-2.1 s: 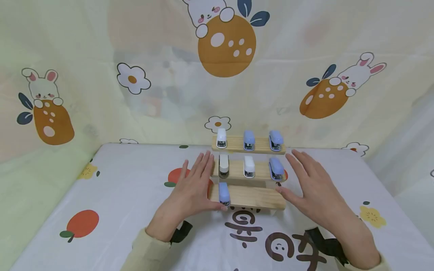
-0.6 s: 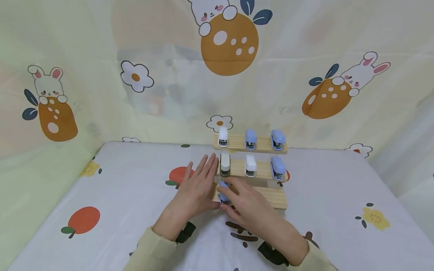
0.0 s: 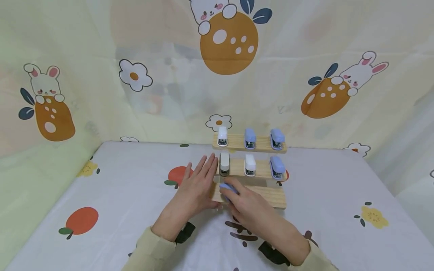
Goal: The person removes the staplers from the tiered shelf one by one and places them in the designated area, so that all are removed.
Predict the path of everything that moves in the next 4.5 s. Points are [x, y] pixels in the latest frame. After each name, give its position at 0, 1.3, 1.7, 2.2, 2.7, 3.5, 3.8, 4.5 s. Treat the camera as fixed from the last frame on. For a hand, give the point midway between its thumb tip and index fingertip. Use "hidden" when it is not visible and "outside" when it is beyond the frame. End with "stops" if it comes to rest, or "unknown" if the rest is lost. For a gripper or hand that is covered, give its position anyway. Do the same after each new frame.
blue mini stapler: [228, 190] [291, 168] [303, 164] [304, 165] [302, 170] [296, 178] stops
right hand: [230, 195] [289, 171] [300, 166] [302, 166] [299, 169] [293, 176] [294, 177] [296, 172]

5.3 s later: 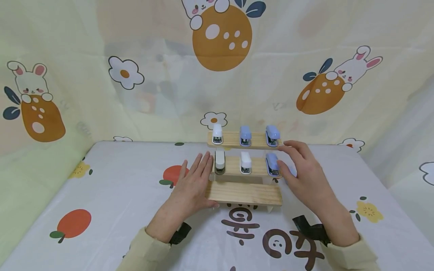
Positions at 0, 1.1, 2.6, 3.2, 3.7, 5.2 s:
blue mini stapler: [273, 164] [273, 164] [309, 162] [313, 165] [314, 167] [311, 175]
right hand: [283, 156] [273, 165] [307, 161] [309, 163] [309, 165] [310, 175]

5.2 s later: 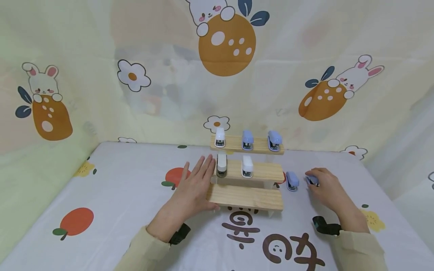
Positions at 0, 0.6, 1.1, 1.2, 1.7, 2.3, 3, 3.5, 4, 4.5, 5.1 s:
white mini stapler: [247, 166] [247, 166] [247, 166] [247, 166] [247, 166] [247, 166] [246, 165] [248, 166] [250, 168] [262, 166] [282, 163]
right hand: [312, 180] [308, 178] [305, 166] [305, 164] [290, 164] [259, 167] [248, 166] [247, 166] [251, 166] [262, 165] [283, 162]

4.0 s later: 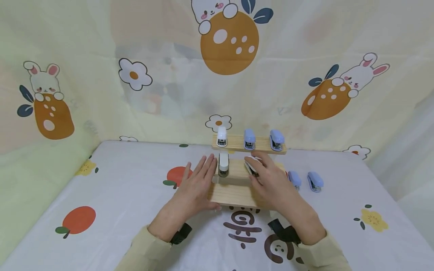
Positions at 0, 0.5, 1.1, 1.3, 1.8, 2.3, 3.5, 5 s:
white mini stapler: [252, 167] [264, 166] [285, 162] [290, 162] [303, 163] [321, 163] [340, 177] [338, 185]
right hand: [253, 165] [264, 165] [286, 162] [290, 161] [303, 162] [320, 162] [335, 174] [337, 167]

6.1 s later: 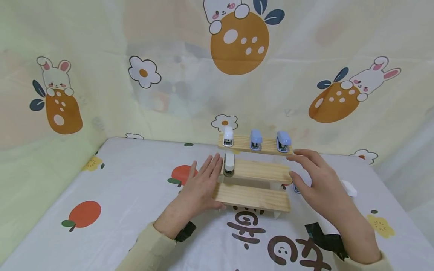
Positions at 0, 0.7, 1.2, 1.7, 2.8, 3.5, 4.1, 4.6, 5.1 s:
white and olive stapler: [229, 164] [229, 164] [229, 164] [229, 163] [232, 164] [251, 163] [272, 167] [288, 172] [306, 181]
right hand: [294, 166] [258, 167] [239, 165] [231, 165] [236, 165] [253, 164] [274, 167] [289, 172] [306, 180]

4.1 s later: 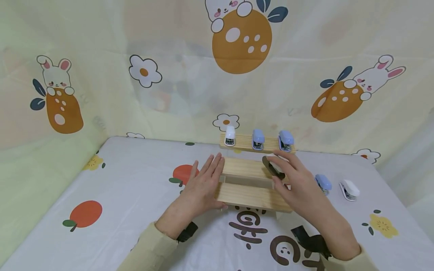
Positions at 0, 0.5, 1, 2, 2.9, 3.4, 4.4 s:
white and olive stapler: [274, 167] [290, 172] [309, 181] [311, 198] [306, 204] [303, 207] [304, 208]
right hand: [276, 167] [292, 172] [309, 180] [308, 197] [305, 203] [305, 204] [308, 176]

